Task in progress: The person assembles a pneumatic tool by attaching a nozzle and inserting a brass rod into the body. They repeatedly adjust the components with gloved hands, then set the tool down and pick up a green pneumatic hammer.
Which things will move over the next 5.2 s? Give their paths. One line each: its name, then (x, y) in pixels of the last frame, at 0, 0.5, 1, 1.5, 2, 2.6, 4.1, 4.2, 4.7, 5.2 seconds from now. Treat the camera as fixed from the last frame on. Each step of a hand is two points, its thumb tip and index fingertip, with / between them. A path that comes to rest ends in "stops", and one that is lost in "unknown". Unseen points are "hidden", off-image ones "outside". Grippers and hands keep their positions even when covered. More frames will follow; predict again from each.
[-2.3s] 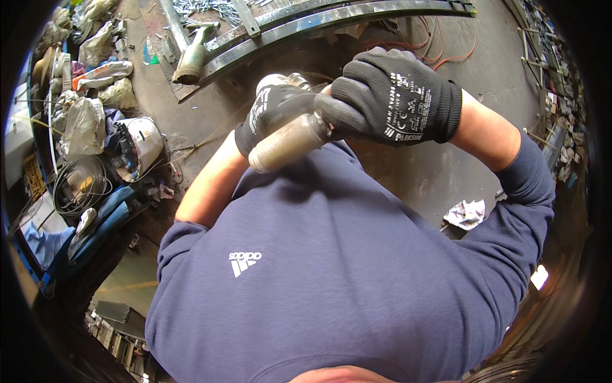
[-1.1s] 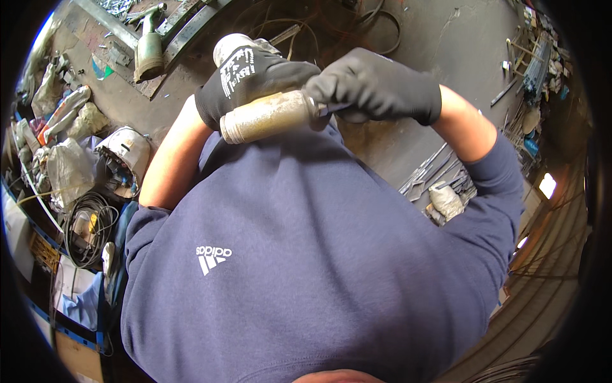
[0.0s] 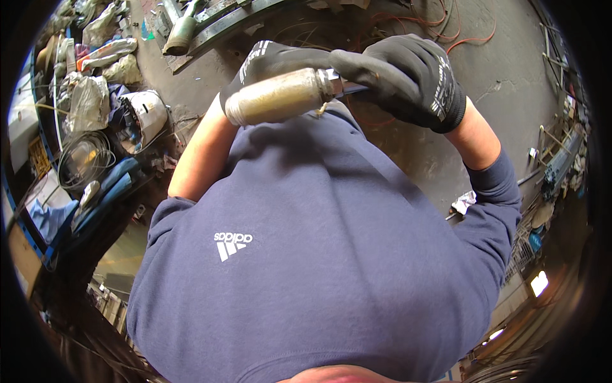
brass-coloured pneumatic rivet gun: (285, 95) (326, 105) (335, 100) (356, 107) (347, 91) (358, 82) outside outside outside outside
left hand: (315, 98)/(324, 67) (349, 109)/(368, 86) (359, 107)/(375, 83) (363, 98)/(385, 64) (364, 90)/(382, 53) (382, 86)/(395, 56) outside outside (278, 20)/outside (293, 9)/outside
right hand: (354, 86)/(334, 52) (391, 106)/(378, 74) (389, 106)/(382, 92) (399, 118)/(393, 115) (383, 84)/(387, 64) (388, 72)/(399, 85) outside outside (252, 2)/outside (266, 2)/outside

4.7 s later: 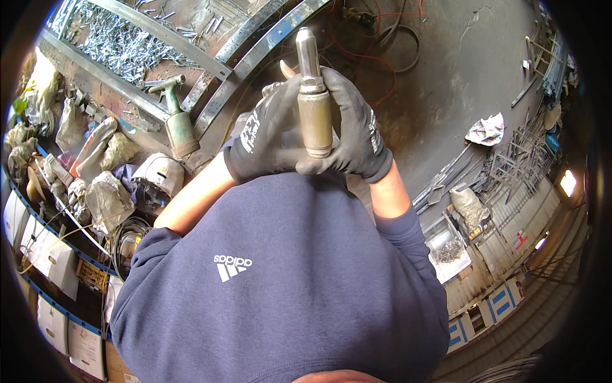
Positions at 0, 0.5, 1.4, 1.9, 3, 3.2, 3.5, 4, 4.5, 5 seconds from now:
brass-coloured pneumatic rivet gun: (315, 110) (307, 96) (296, 81) (280, 77) (273, 98) (295, 102) (344, 120) (407, 157) (423, 170) (425, 170)
thin metal rivet: hidden hidden hidden hidden hidden (265, 4) (339, 63) (424, 132) (442, 158) (438, 132)
yellowish air hose: (324, 82) (324, 87) (312, 56) (305, 39) (292, 48) (306, 50) (349, 76) (413, 124) hidden hidden
left hand: (319, 164)/(312, 78) (323, 140)/(292, 58) (310, 108)/(292, 47) (294, 91)/(274, 46) (301, 144)/(298, 89) (314, 147)/(322, 100) (356, 168)/(375, 134) (409, 192)/(423, 177) (424, 198)/(430, 191) (424, 197)/(430, 190)
right hand: (298, 174)/(313, 74) (309, 167)/(299, 77) (290, 75)/(268, 59) (277, 84)/(283, 65) outside outside (347, 48)/(336, 46) (429, 119)/(421, 115) (449, 150)/(443, 145) (445, 157)/(436, 152)

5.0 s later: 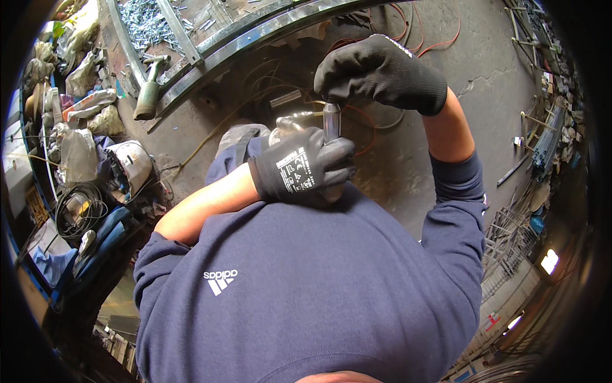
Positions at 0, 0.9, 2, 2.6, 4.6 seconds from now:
brass-coloured pneumatic rivet gun: (332, 142) (337, 91) (342, 99) (350, 102) (155, 235)
thin metal rivet: (325, 67) (313, 26) (316, 34) (323, 37) hidden
left hand: (333, 183)/(338, 170) (351, 148)/(371, 110) (352, 154)/(372, 114) (362, 158)/(382, 119) (178, 269)/(137, 204)
right hand: (331, 90)/(321, 86) (296, 135)/(297, 98) (349, 144)/(322, 87) (347, 152)/(327, 93) (212, 176)/(200, 162)

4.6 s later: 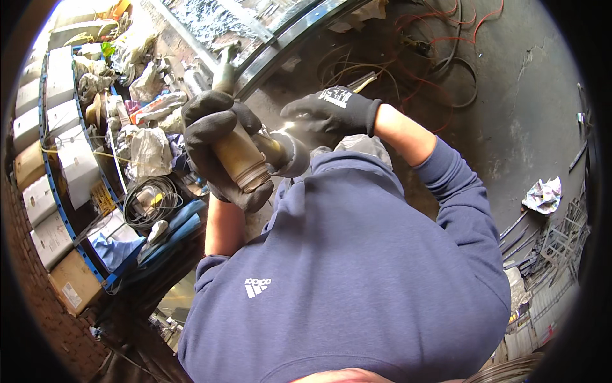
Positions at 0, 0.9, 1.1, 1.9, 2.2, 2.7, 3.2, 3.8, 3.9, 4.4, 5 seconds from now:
brass-coloured pneumatic rivet gun: (239, 153) (200, 195) (220, 174) (249, 142) (259, 131) (241, 130) (171, 202) (194, 202) (194, 200) (194, 182) (196, 176)
yellowish air hose: (368, 79) hidden hidden hidden hidden hidden (321, 106) (299, 112) (295, 113) (282, 133) (286, 145)
left hand: (263, 207)/(222, 110) (181, 206)/(176, 175) (217, 201)/(185, 171) (250, 184)/(214, 165) (261, 173)/(228, 153) (237, 171)/(208, 146) (168, 208)/(148, 206) (205, 205)/(196, 191) (206, 202)/(199, 189) (198, 194)/(198, 185) (201, 191)/(196, 190)
right hand: (304, 128)/(289, 116) (270, 180)/(251, 173) (274, 182)/(255, 174) (302, 135)/(301, 128) (308, 125)/(311, 120) (325, 115)/(333, 117) (327, 154)/(331, 146) (294, 146)/(301, 142) (287, 146)/(295, 142) (286, 181)/(292, 178) (282, 187)/(290, 182)

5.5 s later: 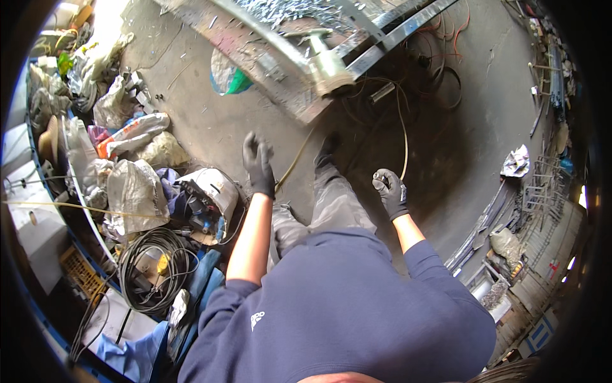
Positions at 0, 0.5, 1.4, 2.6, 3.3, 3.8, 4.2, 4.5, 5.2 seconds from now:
green pneumatic rivet gun: (325, 65) (308, 68) (475, 36) (347, 62) (336, 64) (340, 60) (329, 61) (333, 47) (398, 53)
yellowish air hose: (405, 144) (441, 128) (474, 81) (399, 67) (391, 62) (390, 67) (396, 57) (385, 50) hidden
left hand: (264, 144)/(255, 135) (308, 52)/(294, 52) outside/(382, 6) (309, 54)/(318, 60) (304, 62)/(316, 62) (308, 59)/(318, 65) (296, 57)/(304, 56) (345, 63)/(323, 57) (301, 187)/(289, 184)
right hand: (374, 181)/(378, 175) (415, 165)/(420, 157) (442, 84)/(432, 71) (357, 79)/(360, 77) (352, 79)/(355, 74) (349, 80)/(352, 81) (343, 67)/(339, 57) (331, 74)/(314, 44) (382, 31)/(376, 21)

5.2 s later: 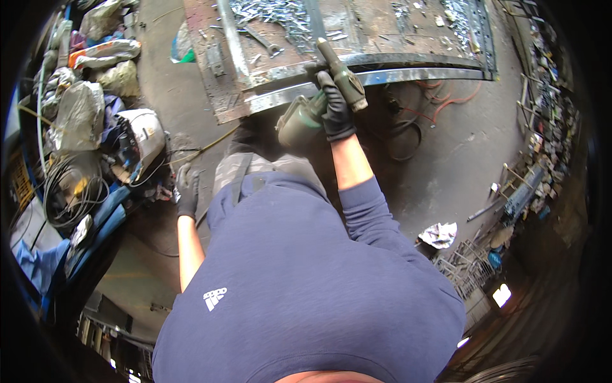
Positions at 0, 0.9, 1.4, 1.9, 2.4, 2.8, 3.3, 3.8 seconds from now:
green pneumatic rivet gun: (318, 105) (398, 182) (409, 190) (399, 184) (395, 188) (395, 199) (390, 196) (377, 190)
yellowish air hose: hidden (390, 143) (399, 156) (390, 137) (397, 138) (407, 143) (401, 145) (388, 137)
left hand: (195, 173)/(189, 166) (195, 164)/(193, 159) (205, 150)/(203, 145) (278, 52)/(276, 46) (337, 25)/(343, 21) (372, 42)/(383, 35) (381, 44)/(387, 35) (386, 9)/(384, 5)
right hand: (318, 77)/(321, 64) (410, 167)/(409, 152) (431, 179)/(433, 164) (417, 170)/(421, 154) (415, 184)/(416, 172) (413, 204)/(420, 199) (407, 201)/(409, 194) (390, 194)/(392, 188)

